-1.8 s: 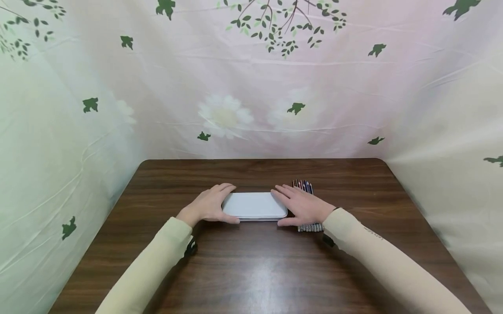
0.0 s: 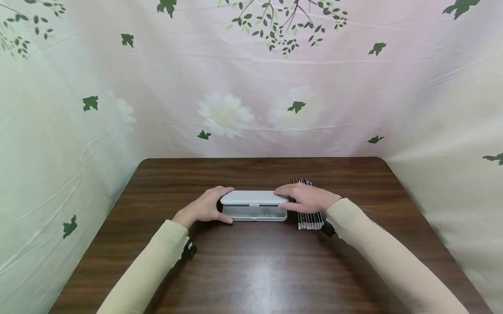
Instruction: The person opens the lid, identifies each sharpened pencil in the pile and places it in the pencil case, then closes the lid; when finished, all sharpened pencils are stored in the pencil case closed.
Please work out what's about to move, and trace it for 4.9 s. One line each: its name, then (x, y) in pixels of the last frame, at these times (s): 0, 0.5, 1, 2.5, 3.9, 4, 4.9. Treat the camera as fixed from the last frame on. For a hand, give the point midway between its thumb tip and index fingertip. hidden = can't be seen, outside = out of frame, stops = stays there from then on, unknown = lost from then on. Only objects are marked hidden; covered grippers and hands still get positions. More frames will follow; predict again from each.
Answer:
white pencil case: (254, 206) (255, 201) (255, 196) stops
right hand: (280, 202) (283, 182) (285, 174) (287, 190) (320, 201) (322, 205) (325, 208)

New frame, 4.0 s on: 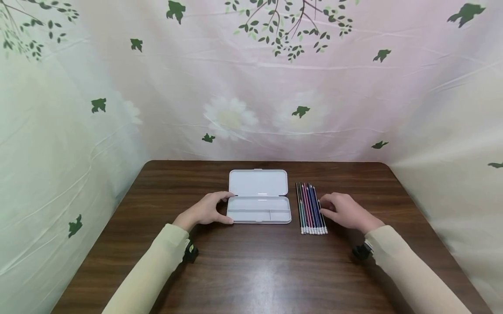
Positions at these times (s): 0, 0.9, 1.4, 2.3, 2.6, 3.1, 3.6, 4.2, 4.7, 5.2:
short dark pencil: (323, 216) (324, 217) (330, 216) (329, 205) (318, 202) (292, 205) (268, 209) (249, 216) hidden hidden
right hand: (325, 209) (328, 212) (332, 212) (334, 208) (323, 204) (294, 206) (271, 211) (253, 217) (267, 211) (316, 206)

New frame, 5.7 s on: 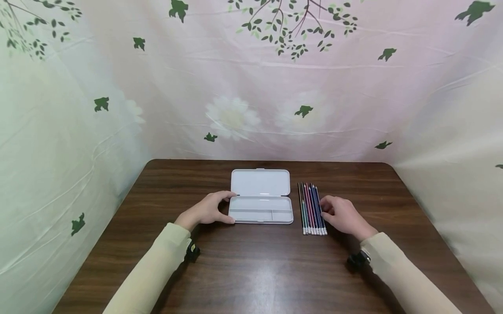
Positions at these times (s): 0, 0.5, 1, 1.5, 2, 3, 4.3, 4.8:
blue pencil: (321, 210) (324, 210) (331, 211) (337, 207) (318, 202) (266, 205) (260, 203) (260, 203)
right hand: (327, 211) (328, 211) (336, 213) (340, 211) (322, 203) (275, 207) (300, 205) (320, 209)

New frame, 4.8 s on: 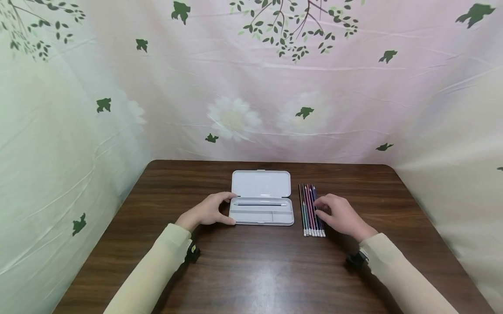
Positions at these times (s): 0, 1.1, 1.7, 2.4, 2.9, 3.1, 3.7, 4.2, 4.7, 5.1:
white pencil: (320, 212) (326, 211) (330, 207) (306, 202) (287, 203) (279, 203) (261, 208) stops
right hand: (320, 211) (330, 213) (336, 211) (318, 206) (300, 205) (292, 206) (274, 208) (273, 208) (294, 207) (309, 209)

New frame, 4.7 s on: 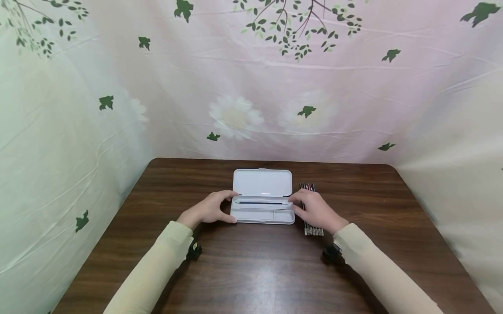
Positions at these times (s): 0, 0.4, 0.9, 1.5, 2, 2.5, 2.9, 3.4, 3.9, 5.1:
dark blue pencil: (315, 210) (315, 210) (315, 210) (315, 210) (316, 210) (317, 210) (319, 209) (317, 206) (307, 205) (260, 206)
right hand: (295, 206) (310, 208) (320, 213) (321, 211) (321, 210) (322, 211) (324, 210) (322, 209) (313, 208) (271, 205)

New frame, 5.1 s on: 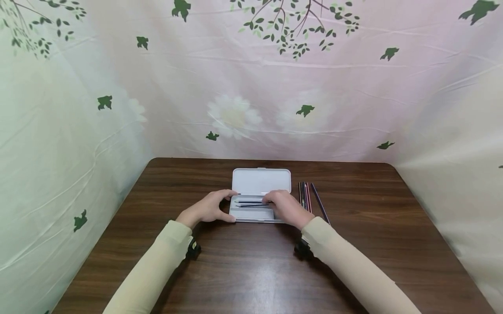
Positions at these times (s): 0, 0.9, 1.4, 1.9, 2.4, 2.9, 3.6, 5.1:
right hand: (270, 204) (290, 201) (312, 204) stops

